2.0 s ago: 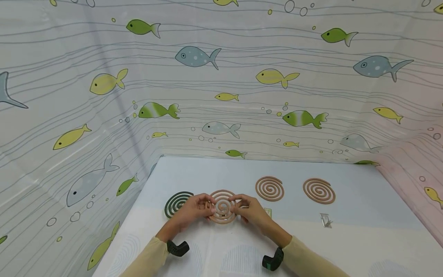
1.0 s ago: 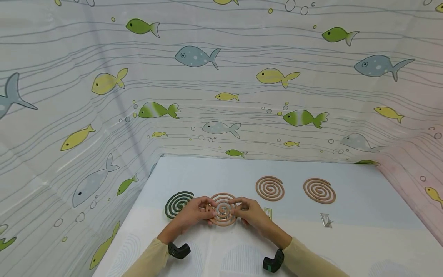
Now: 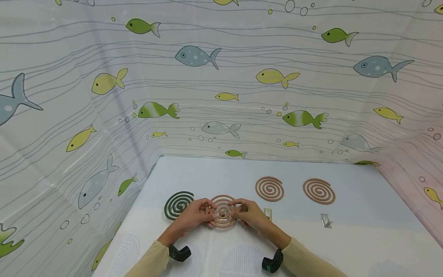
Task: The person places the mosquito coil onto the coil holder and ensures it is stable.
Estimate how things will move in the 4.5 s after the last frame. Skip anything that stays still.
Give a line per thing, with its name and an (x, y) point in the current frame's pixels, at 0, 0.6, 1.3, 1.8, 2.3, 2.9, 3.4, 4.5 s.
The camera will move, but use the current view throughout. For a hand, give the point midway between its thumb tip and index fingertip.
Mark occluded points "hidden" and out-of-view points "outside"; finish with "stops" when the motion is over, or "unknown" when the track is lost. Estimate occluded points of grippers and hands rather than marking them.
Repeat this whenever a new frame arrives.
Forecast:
left hand: (212, 214) (210, 212) (210, 206) (210, 198) (214, 195) (222, 189) (229, 187) (240, 183)
right hand: (225, 211) (226, 211) (230, 207) (233, 203) (235, 201) (240, 195) (248, 191) (270, 187)

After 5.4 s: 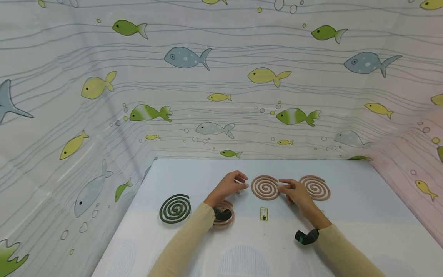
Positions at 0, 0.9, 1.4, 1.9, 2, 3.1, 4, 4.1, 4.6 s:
left hand: (244, 183) (250, 187) (252, 189) (252, 190) (252, 190) (252, 185) stops

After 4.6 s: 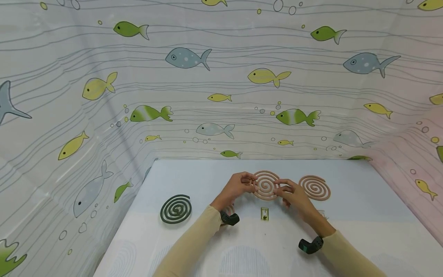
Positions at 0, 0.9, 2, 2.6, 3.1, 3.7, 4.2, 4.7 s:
brown mosquito coil: (266, 185) (266, 191) (267, 202) (266, 208) (266, 211) stops
left hand: (254, 185) (255, 190) (256, 202) (255, 208) (255, 213) stops
right hand: (271, 188) (271, 194) (272, 203) (272, 210) (271, 214) stops

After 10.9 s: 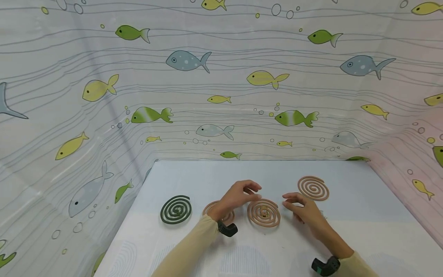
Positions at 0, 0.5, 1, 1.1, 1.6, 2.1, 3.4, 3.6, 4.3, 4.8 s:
left hand: (258, 194) (270, 189) (279, 188) (281, 188) (289, 186) (294, 186) (298, 186) (298, 187) (299, 189) (300, 191)
right hand: (280, 200) (288, 195) (301, 192) (303, 191) (311, 189) (318, 186) (327, 187) (326, 189) (323, 190) (322, 191)

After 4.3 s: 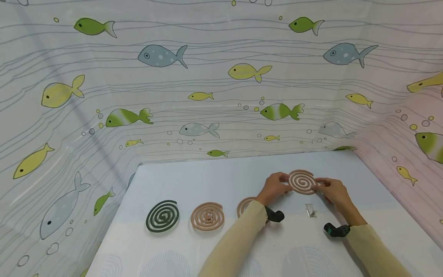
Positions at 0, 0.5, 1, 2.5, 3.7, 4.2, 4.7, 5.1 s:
brown mosquito coil: (302, 182) (303, 183) (303, 183) (303, 179) (305, 180) (307, 183) (309, 185) (311, 188)
left hand: (288, 184) (289, 186) (290, 187) (291, 180) (295, 182) (298, 185) (300, 188) (301, 191)

